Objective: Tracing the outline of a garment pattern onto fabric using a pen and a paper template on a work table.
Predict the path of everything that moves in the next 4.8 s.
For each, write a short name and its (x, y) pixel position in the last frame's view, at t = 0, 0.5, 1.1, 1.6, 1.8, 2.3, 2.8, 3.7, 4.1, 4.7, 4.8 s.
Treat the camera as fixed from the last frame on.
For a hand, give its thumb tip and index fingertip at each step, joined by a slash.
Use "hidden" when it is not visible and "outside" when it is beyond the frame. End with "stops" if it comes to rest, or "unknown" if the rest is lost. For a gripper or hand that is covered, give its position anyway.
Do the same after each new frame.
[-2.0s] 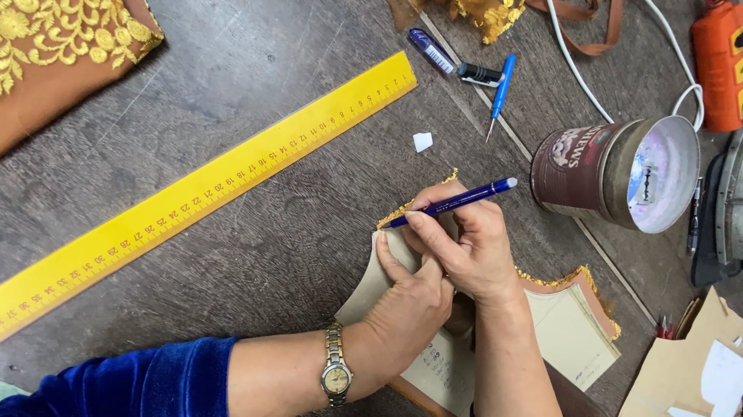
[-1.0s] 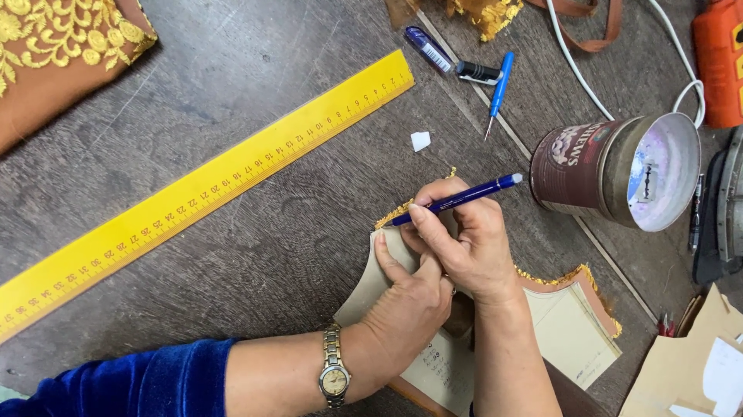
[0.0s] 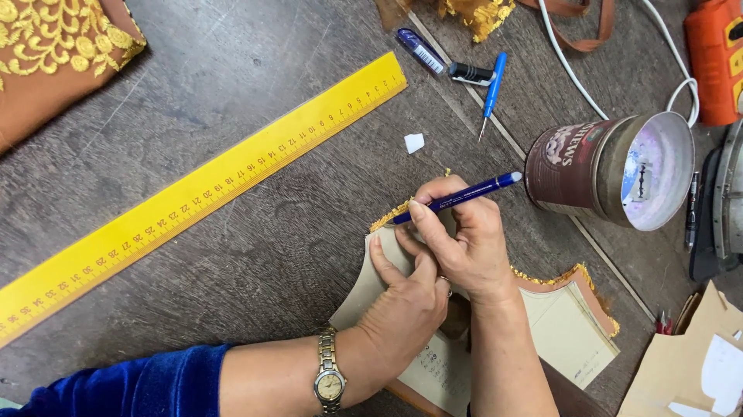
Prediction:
dark blue pen with grey end: (453, 199) (453, 200) (454, 200) (454, 201) (452, 201) (447, 204) (451, 201) (471, 202) (460, 205) stops
right hand: (415, 205)/(418, 207) (416, 204)/(417, 206) (415, 205)/(418, 207) (416, 206)/(418, 208) (413, 206)/(415, 210) (409, 209)/(411, 211) (412, 206)/(415, 208) (432, 209)/(429, 206) (421, 213)/(419, 210) stops

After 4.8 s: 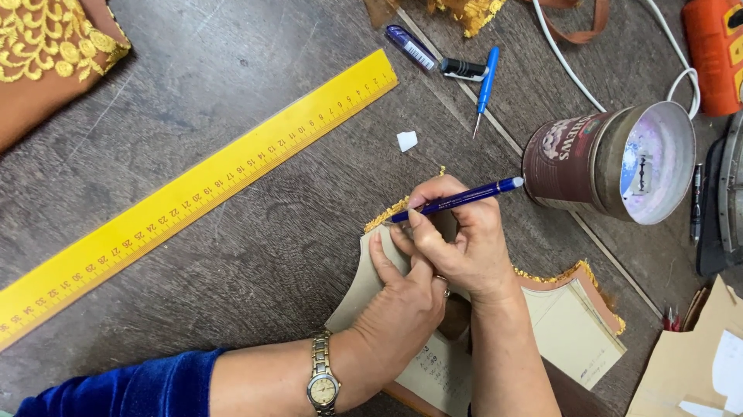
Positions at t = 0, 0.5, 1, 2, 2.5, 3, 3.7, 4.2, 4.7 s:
dark blue pen with grey end: (452, 202) (460, 198) (460, 198) (467, 195) (466, 195) (464, 196) (475, 192) (471, 194) (477, 190)
right hand: (413, 210)/(411, 210) (420, 207)/(419, 204) (421, 207)/(419, 204) (430, 206)/(427, 200) (427, 205)/(425, 201) (427, 207)/(425, 204) (437, 203)/(432, 198) (433, 203)/(432, 200) (440, 200)/(437, 196)

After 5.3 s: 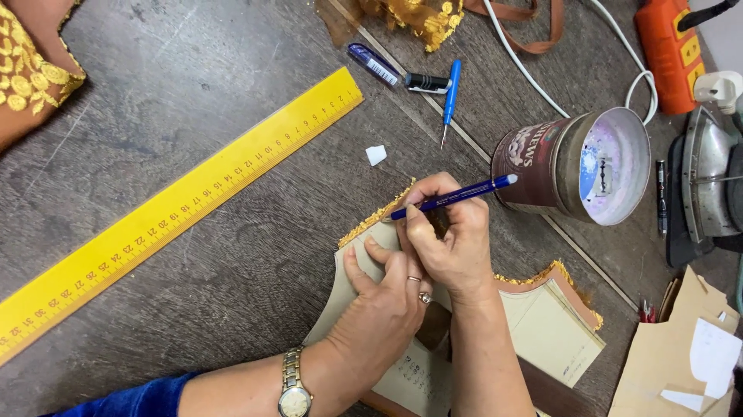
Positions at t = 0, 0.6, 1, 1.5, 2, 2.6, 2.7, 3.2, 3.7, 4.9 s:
dark blue pen with grey end: (449, 198) (453, 198) (448, 199) (456, 197) (451, 197) (455, 195) (457, 195) (456, 195) (463, 193) (477, 191)
left hand: (415, 294)/(407, 260) (413, 294)/(416, 248) (414, 299)/(411, 262) (417, 297)/(416, 247) stops
right hand: (413, 210)/(410, 206) (416, 207)/(414, 204) (411, 208)/(410, 205) (419, 208)/(416, 204) (415, 207)/(412, 205) (419, 202)/(416, 203) (420, 201)/(417, 202) (420, 203)/(417, 201) (427, 200)/(426, 199) (439, 195)/(435, 193)

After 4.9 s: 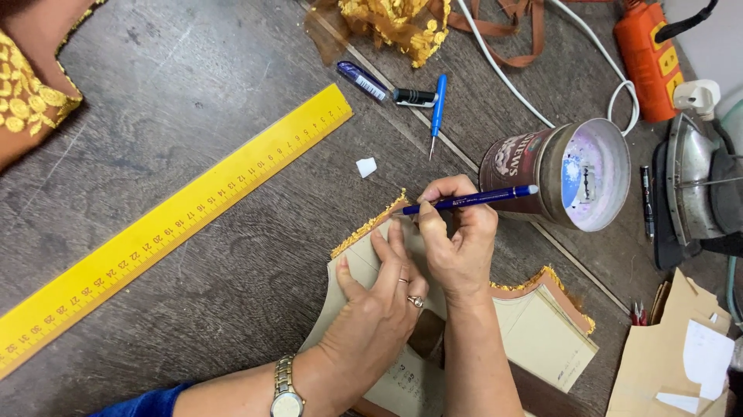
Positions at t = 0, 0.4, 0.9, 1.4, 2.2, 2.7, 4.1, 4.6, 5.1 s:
dark blue pen with grey end: (464, 200) (483, 213) (470, 215) (464, 214) (469, 212) (470, 212) (477, 210) stops
left hand: (404, 295)/(405, 255) (415, 275)/(417, 231) (415, 279)/(411, 241) (417, 283)/(418, 237) (420, 280)/(423, 234) stops
right hand: (428, 204)/(424, 203) (441, 208)/(445, 202) (435, 215)/(434, 209) (432, 215)/(431, 209) (437, 212)/(435, 206) (438, 210)/(435, 206) (444, 208)/(441, 203) stops

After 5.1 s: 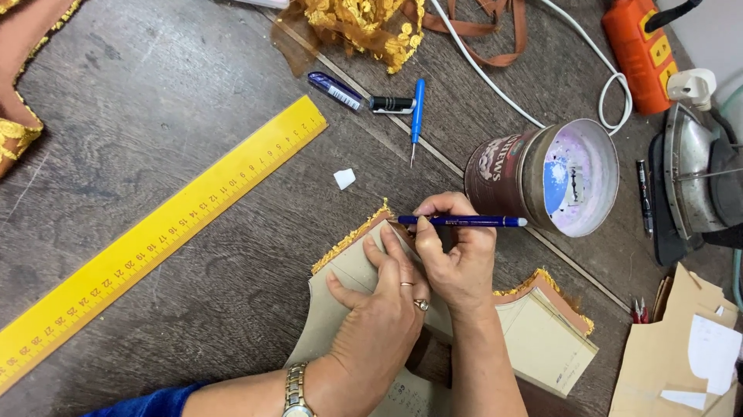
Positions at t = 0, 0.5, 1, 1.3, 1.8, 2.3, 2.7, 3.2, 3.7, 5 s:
dark blue pen with grey end: (456, 220) (461, 221) (480, 235) (477, 254) (468, 251) (467, 250) (470, 251) (474, 254) (475, 253) (486, 257)
left hand: (406, 293)/(403, 244) (405, 291)/(404, 244) (401, 289)/(403, 248) (400, 291)/(416, 247) (401, 298)/(408, 258) (401, 300)/(409, 259) (401, 299)/(408, 261) (403, 300)/(412, 259) (404, 301)/(416, 261) (401, 304)/(417, 267)
right hand: (423, 219)/(420, 216) (428, 224)/(424, 220) (442, 229)/(441, 225) (449, 247)/(443, 239) (444, 247)/(440, 235) (442, 246)/(439, 234) (445, 247)/(441, 237) (450, 250)/(444, 242) (450, 249)/(447, 244) (460, 257)/(457, 254)

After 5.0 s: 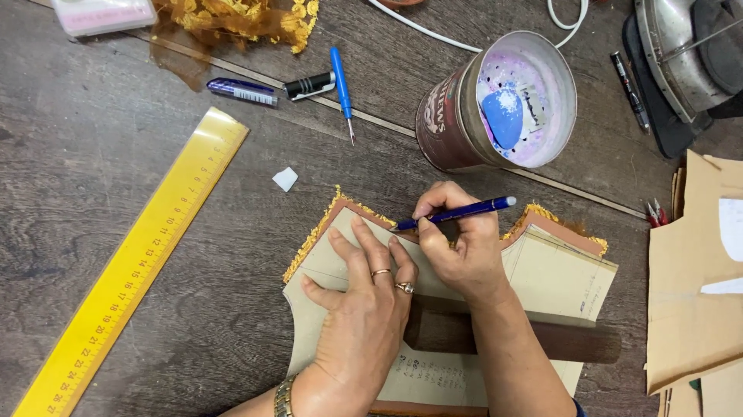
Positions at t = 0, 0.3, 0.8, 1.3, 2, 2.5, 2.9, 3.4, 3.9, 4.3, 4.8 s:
dark blue pen with grey end: (452, 214) (465, 223) (467, 245) (469, 243) (472, 240) (476, 241) (480, 239) (486, 239) (494, 256) stops
left hand: (387, 284)/(393, 243) (389, 286)/(394, 245) (384, 290)/(396, 245) (386, 290)/(397, 244) (383, 289)/(402, 248) (381, 288)/(404, 249) (383, 288)/(407, 249) (383, 289)/(412, 247) (379, 290)/(420, 245) stops
right hand: (425, 222)/(421, 220) (432, 224)/(431, 220) (444, 245)/(441, 234) (445, 243)/(441, 234) (452, 241)/(447, 234) (453, 242)/(450, 236) (456, 242)/(452, 236) (460, 239)/(457, 237) (470, 253)/(468, 246) (466, 251)/(464, 243) (473, 251)/(467, 245)

